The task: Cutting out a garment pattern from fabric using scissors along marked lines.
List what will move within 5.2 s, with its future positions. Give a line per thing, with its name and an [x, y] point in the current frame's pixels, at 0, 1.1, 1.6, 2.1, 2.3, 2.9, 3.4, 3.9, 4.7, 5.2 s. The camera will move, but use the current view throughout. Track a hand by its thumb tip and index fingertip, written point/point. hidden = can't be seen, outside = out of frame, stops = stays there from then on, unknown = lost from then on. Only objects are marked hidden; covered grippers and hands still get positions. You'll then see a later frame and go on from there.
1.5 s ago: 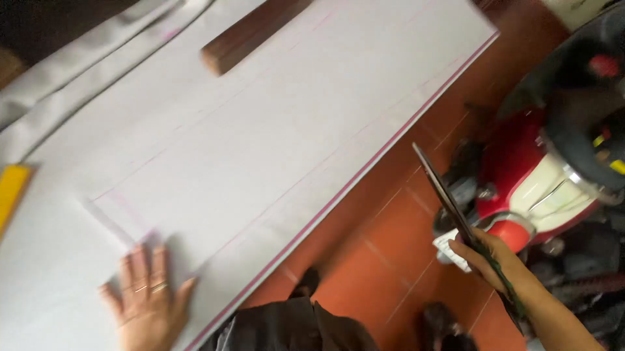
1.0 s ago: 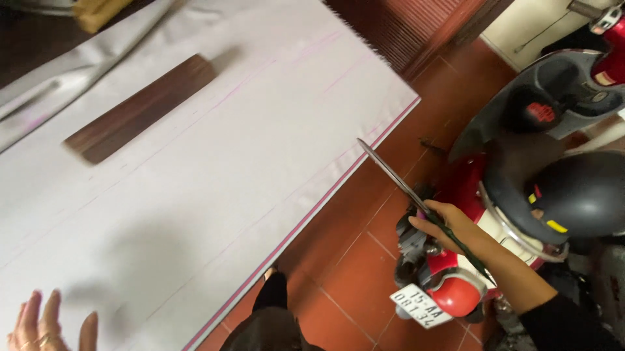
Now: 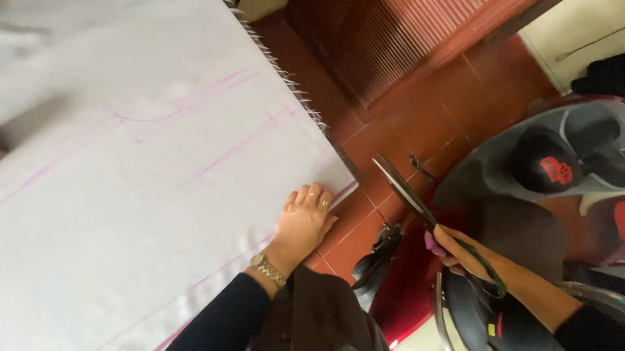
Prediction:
large tailor's scissors with green handles: [432, 224] [399, 226] [398, 226] [398, 229] [396, 229] [396, 229] [396, 232] [398, 231] [396, 232] [405, 238]
left hand: [333, 222]/[329, 200] [332, 190]/[319, 155] [329, 192]/[313, 155] unknown
right hand: [433, 221]/[430, 251] [402, 235]/[393, 246] [400, 235]/[388, 244] [396, 238]/[404, 254] [398, 240]/[392, 249] [397, 237]/[399, 257] [396, 242]/[398, 257] [397, 242]/[404, 257] [395, 240]/[384, 235] [400, 246]/[403, 257]

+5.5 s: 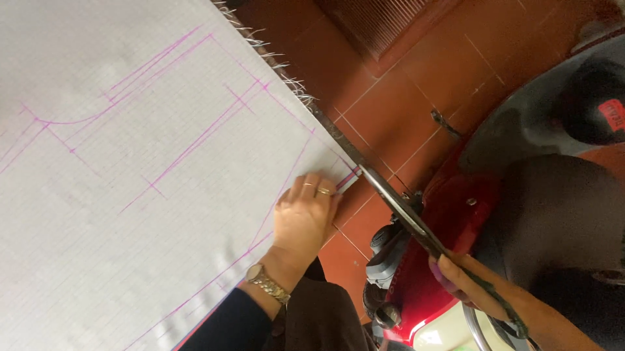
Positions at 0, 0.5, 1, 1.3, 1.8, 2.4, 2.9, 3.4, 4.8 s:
large tailor's scissors with green handles: [430, 244] [419, 245] [413, 242] [419, 233] [431, 212] [402, 212] [393, 203] [379, 195] [355, 186]
large light gray fabric with pink markings: [137, 178] [147, 168] [143, 169] [141, 173] [142, 184] [139, 178] stops
left hand: [338, 200]/[330, 194] [328, 189]/[319, 193] [341, 190]/[324, 196] [336, 192]/[324, 197] [338, 195]/[326, 197] [316, 193]/[274, 143] [316, 191]/[272, 141] [316, 193]/[272, 142] [313, 196]/[267, 145]
right hand: [416, 238]/[416, 245] [420, 243]/[416, 245] [395, 240]/[390, 239] [387, 208]/[379, 208] [413, 204]/[395, 204] [407, 218]/[404, 223] [393, 213]/[380, 213] [404, 303]/[382, 209] [386, 272]/[364, 202]

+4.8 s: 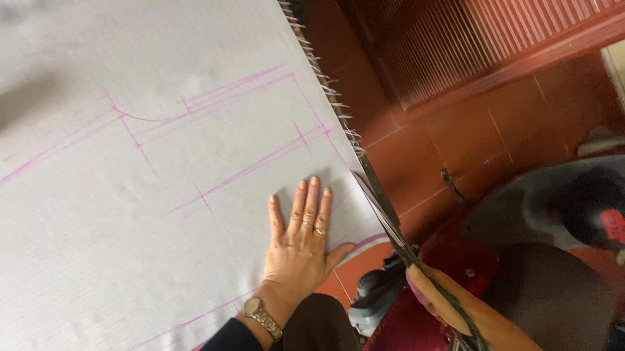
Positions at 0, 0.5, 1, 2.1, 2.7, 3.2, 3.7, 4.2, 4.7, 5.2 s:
large tailor's scissors with green handles: [406, 253] [392, 232] [392, 235] [380, 226] [376, 222] [376, 204] [404, 227] [373, 192] stops
left hand: [355, 246]/[328, 189] [354, 246]/[327, 189] [352, 245]/[325, 189] [320, 191]/[304, 135] [320, 190]/[303, 134] [319, 191]/[300, 133] [319, 188]/[296, 130] [319, 187]/[293, 129] stops
right hand: [429, 349]/[408, 269] [386, 235]/[388, 264] [416, 289]/[396, 253] [371, 227]/[369, 253] [364, 225]/[386, 250] [368, 204]/[361, 231] [411, 237]/[400, 250] [364, 196]/[380, 222] [362, 195]/[379, 222] [366, 195]/[384, 225]

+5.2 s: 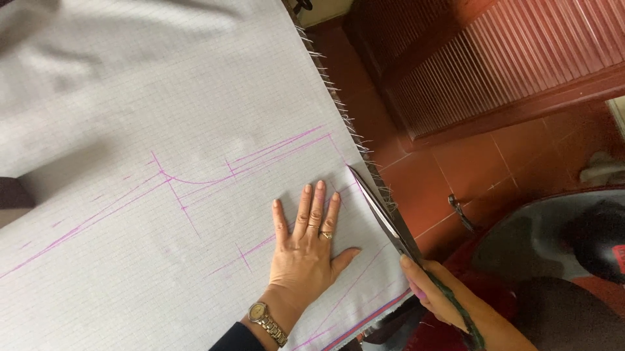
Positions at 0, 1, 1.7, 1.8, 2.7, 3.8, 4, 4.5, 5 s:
large tailor's scissors with green handles: [410, 253] [392, 234] [384, 223] [384, 224] [367, 213] [466, 149] [465, 153] [459, 111] [444, 56]
left hand: [360, 250]/[337, 194] [332, 194]/[309, 140] [332, 193]/[307, 139] [332, 193]/[307, 139] [331, 193]/[305, 139] [371, 214]/[337, 182] [419, 252]/[373, 230] [410, 242]/[367, 233] [373, 169]/[343, 159]
right hand: [403, 257]/[422, 287] [383, 241]/[406, 263] [375, 228]/[381, 254] [374, 228]/[384, 256] [358, 212]/[373, 251] [470, 166]/[498, 160] [471, 168]/[487, 168] [469, 103]/[473, 128] [442, 41]/[466, 70]

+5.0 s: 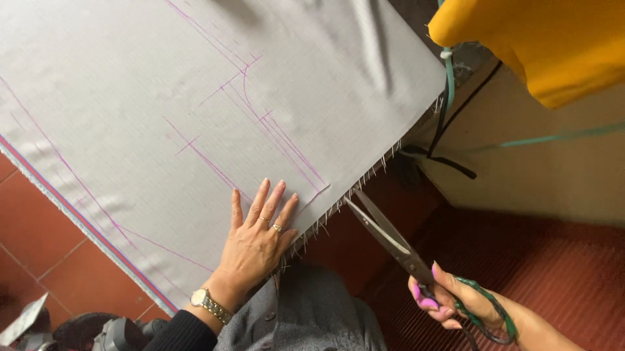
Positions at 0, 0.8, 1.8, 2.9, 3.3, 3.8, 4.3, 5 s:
large tailor's scissors with green handles: [422, 271] [382, 243] [384, 244] [366, 227] [353, 212] [352, 210] [338, 194] [326, 180]
left hand: [297, 231]/[296, 197] [298, 230]/[294, 196] [298, 229]/[293, 194] [297, 228]/[291, 193] [295, 228]/[287, 189] stops
right hand: [433, 263]/[418, 299] [379, 253]/[390, 271] [377, 251]/[396, 272] [358, 235]/[382, 255] [347, 220]/[362, 242] [345, 218]/[368, 241] [329, 200]/[350, 221] [315, 183]/[339, 206]

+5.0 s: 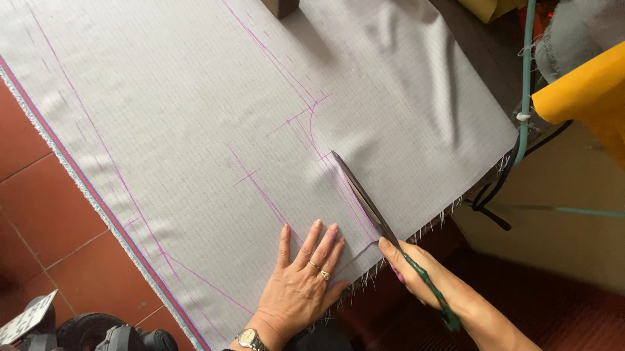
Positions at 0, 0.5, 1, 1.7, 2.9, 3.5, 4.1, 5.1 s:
large tailor's scissors with green handles: [391, 237] [392, 239] [437, 291] [473, 312] [448, 319] [409, 205] [406, 202] [408, 200]
narrow frayed gray fabric strip: [353, 267] [353, 267] [352, 270] [348, 288] [178, 152] stops
left hand: [348, 282]/[344, 240] [348, 282]/[344, 240] [351, 297]/[353, 272] [347, 301]/[343, 295] [316, 203]/[315, 169] [322, 201]/[326, 172] [321, 197]/[326, 172] [317, 188]/[322, 160]
right hand: [379, 239]/[401, 267] [380, 243]/[400, 267] [431, 294]/[444, 327] [474, 315]/[472, 350] [469, 323]/outside [414, 208]/[423, 237] [402, 210]/[429, 221] [401, 209]/[432, 220]

